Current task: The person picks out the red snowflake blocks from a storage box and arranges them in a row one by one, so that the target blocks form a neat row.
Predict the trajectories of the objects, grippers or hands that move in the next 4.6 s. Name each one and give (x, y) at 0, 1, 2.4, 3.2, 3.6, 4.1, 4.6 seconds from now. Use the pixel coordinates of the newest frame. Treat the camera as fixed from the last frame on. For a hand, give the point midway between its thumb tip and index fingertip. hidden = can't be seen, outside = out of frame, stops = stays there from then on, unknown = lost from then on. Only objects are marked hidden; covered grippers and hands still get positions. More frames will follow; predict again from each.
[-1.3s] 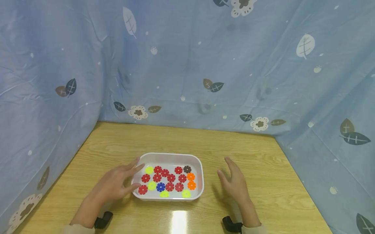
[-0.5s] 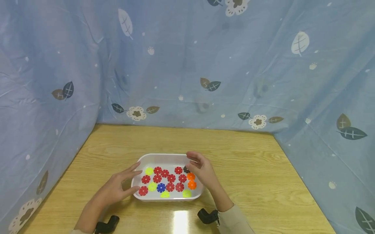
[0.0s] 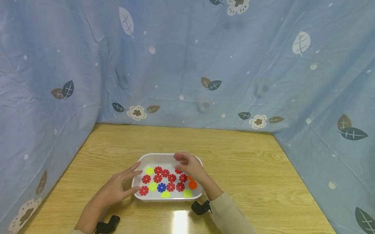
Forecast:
red snowflake block: (179, 171) (178, 169) (177, 170) (176, 166) (179, 164) (199, 150) (210, 147)
right hand: (175, 162) (178, 169) (177, 174) (176, 169) (179, 164) (200, 151) (212, 147)

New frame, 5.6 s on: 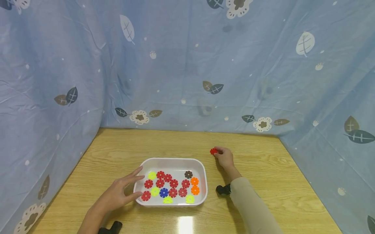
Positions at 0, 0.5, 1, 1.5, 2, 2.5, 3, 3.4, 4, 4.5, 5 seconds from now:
right hand: (216, 151) (217, 151) (214, 152) (203, 157) (189, 164) (180, 174) (182, 181) (184, 184) stops

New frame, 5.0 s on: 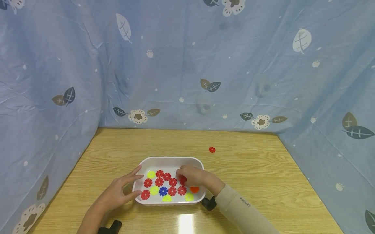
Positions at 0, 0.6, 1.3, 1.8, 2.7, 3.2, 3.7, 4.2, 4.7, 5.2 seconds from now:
red snowflake block: (183, 179) (182, 177) (193, 160) (206, 153) (220, 149) stops
right hand: (183, 185) (181, 179) (194, 160) (207, 153) (222, 149) (222, 149) (222, 149) (221, 147) (209, 152) (196, 159)

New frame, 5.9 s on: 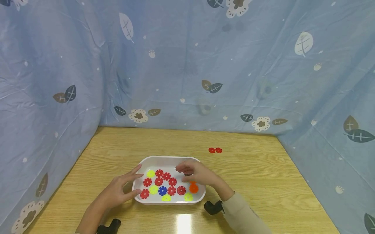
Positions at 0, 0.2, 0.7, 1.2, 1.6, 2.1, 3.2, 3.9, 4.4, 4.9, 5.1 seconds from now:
red snowflake block: (181, 190) (181, 190) (181, 190) (181, 190) (181, 192) (181, 192) (180, 183) (194, 161) (211, 152) (226, 150) (227, 150)
right hand: (180, 176) (179, 181) (181, 190) (182, 192) (182, 193) (182, 193) (181, 184) (196, 161) (213, 152) (229, 150) (229, 150)

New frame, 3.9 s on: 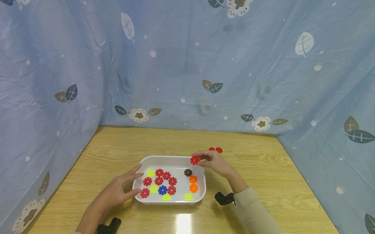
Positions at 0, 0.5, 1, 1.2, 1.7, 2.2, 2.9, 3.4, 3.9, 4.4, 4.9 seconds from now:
red snowflake block: (195, 160) (211, 151) (226, 150) stops
right hand: (196, 161) (213, 152) (229, 150) (230, 150) (229, 150) (229, 150) (229, 149) (217, 150) (197, 156) (176, 165) (173, 179)

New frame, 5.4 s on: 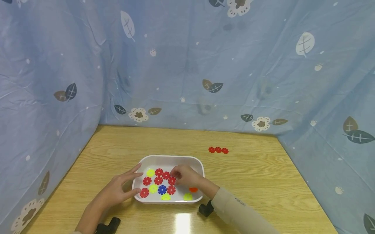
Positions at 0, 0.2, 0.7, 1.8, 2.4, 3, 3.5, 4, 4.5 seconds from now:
red snowflake block: (172, 181) (172, 181) (172, 181) (172, 179) (175, 169) (197, 156) (218, 151) (232, 151) (233, 152)
right hand: (173, 182) (173, 183) (173, 183) (173, 181) (175, 170) (199, 156) (221, 152) (235, 151) (236, 151)

